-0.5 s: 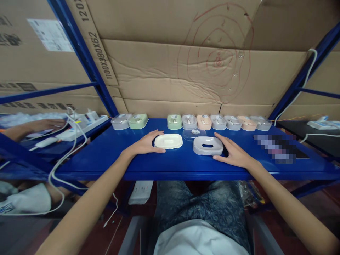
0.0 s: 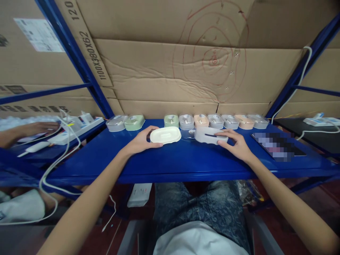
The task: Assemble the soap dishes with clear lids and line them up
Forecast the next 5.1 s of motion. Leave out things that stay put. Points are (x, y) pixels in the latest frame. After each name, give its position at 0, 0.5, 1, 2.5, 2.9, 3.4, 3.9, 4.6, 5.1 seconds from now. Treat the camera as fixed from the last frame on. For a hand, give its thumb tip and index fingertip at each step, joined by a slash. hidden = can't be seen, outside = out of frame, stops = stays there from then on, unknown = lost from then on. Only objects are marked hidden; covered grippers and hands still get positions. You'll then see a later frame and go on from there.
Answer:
lavender soap dish shell: (210, 136) (184, 128) (181, 133) (175, 131) (180, 139) (180, 140) (179, 140) (155, 115) (155, 119)
white soap dish base: (165, 135) (182, 136) hidden hidden hidden hidden hidden hidden hidden
clear oval lid: (190, 133) hidden hidden (196, 123) (180, 133) (180, 135) (180, 135) (154, 111) (155, 115)
left hand: (163, 145)/(160, 131) (181, 138)/(182, 126) (176, 131)/(179, 126) (166, 121)/(171, 122) (174, 123)/(182, 127) (178, 131)/(182, 129) (178, 132)/(182, 131) (150, 114)/(149, 112) unknown
right hand: (217, 141)/(214, 135) (190, 132)/(189, 128) (186, 143)/(184, 131) (194, 131)/(196, 116) (182, 143)/(181, 125) (182, 144)/(181, 126) (181, 145)/(180, 127) (185, 141)/(187, 122) (184, 141)/(184, 130)

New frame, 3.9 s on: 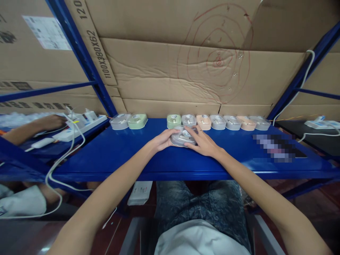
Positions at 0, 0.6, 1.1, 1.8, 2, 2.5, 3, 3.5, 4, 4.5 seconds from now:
lavender soap dish shell: (183, 140) (159, 114) (159, 118) (160, 123) stops
clear oval lid: (183, 135) (159, 111) (159, 114) (160, 119) stops
green soap dish shell: (138, 123) (138, 123) (138, 123) (138, 123) (138, 123) (137, 122) (142, 124) (138, 116) (185, 137) (187, 139)
clear oval lid: (138, 118) (138, 118) (138, 118) (138, 118) (138, 118) (137, 117) (142, 121) (137, 112) (185, 132) (187, 135)
left hand: (181, 132)/(185, 130) (154, 113)/(153, 111) unknown
right hand: (184, 144)/(183, 127) (188, 140)/(190, 121) (187, 141)/(186, 130) (187, 141)/(187, 132) (187, 141)/(187, 132) (188, 141)/(187, 132) (188, 141)/(187, 133) (188, 139)/(187, 132) (192, 137)/(195, 123) (190, 146)/(191, 130)

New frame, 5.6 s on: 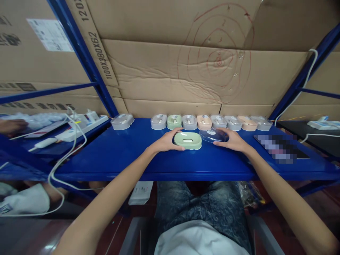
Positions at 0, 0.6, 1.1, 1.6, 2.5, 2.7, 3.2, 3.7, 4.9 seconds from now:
clear oval lid: (214, 135) (215, 137) (217, 138) (217, 138) (217, 138) (217, 138) (217, 138) (212, 137) (185, 137)
right hand: (213, 142)/(215, 130) (213, 144)/(213, 127) (186, 151)/(183, 136) (188, 139)/(187, 135) (186, 144)/(184, 134) (185, 148)/(183, 137) (187, 149)/(184, 137) (212, 144)/(208, 133) (185, 146)/(179, 132)

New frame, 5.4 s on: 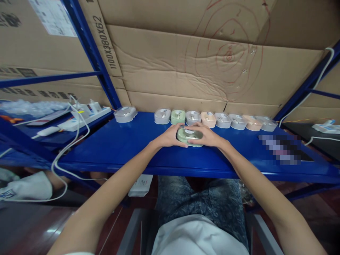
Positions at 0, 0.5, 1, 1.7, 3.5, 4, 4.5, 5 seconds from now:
green soap dish shell: (190, 137) (190, 137) (188, 137) (190, 138) hidden (148, 116) stops
clear oval lid: (190, 132) (190, 133) (189, 133) (190, 133) hidden (148, 112) stops
lavender soap dish shell: (125, 115) (125, 115) (125, 115) (125, 115) (125, 115) (127, 117) (142, 138) (200, 138)
clear oval lid: (125, 111) (125, 111) (125, 111) (125, 111) (125, 111) (127, 114) (143, 134) (200, 133)
right hand: (188, 143)/(183, 129) (188, 143)/(182, 129) (187, 143)/(182, 129) (197, 124)/(192, 126) (193, 126)/(191, 132) (193, 127)/(191, 131) (192, 127)/(190, 131) (192, 139)/(192, 127)

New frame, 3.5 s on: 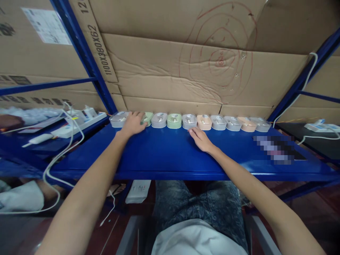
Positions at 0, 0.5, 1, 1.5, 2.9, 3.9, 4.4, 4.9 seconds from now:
lavender soap dish shell: (119, 120) (122, 122) (137, 143) (194, 142) (190, 141) (188, 140) (190, 136) (196, 126)
clear oval lid: (119, 116) (122, 119) (137, 139) (194, 137) (217, 139) (222, 140) stops
right hand: (189, 130)/(187, 135) (189, 130)/(187, 135) (188, 130)/(186, 134) (187, 142)/(188, 130) (215, 145)/(214, 132) (190, 145)/(187, 137) (195, 138)/(193, 132) (202, 130)/(200, 124)

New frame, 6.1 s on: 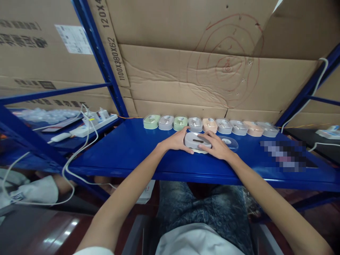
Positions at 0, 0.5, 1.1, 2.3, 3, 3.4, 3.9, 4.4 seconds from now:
lavender soap dish shell: (197, 142) (196, 143) (197, 143) (193, 144) (191, 144) (194, 143) (172, 145) (129, 125)
clear oval lid: (228, 143) (228, 143) (222, 141) (194, 139) (193, 139) (195, 140) (173, 140) (129, 122)
left hand: (193, 154)/(193, 128) (194, 156)/(196, 134) (195, 155)/(196, 135) (186, 152)/(190, 131) (188, 152)/(192, 135) (193, 154)/(196, 132) (172, 152)/(167, 137) (140, 125)/(118, 121)
right hand: (199, 145)/(197, 136) (197, 150)/(195, 139) (213, 144)/(212, 133) (190, 147)/(189, 133) (190, 150)/(188, 134) (191, 147)/(188, 134) (199, 137)/(195, 133) (194, 142)/(191, 139)

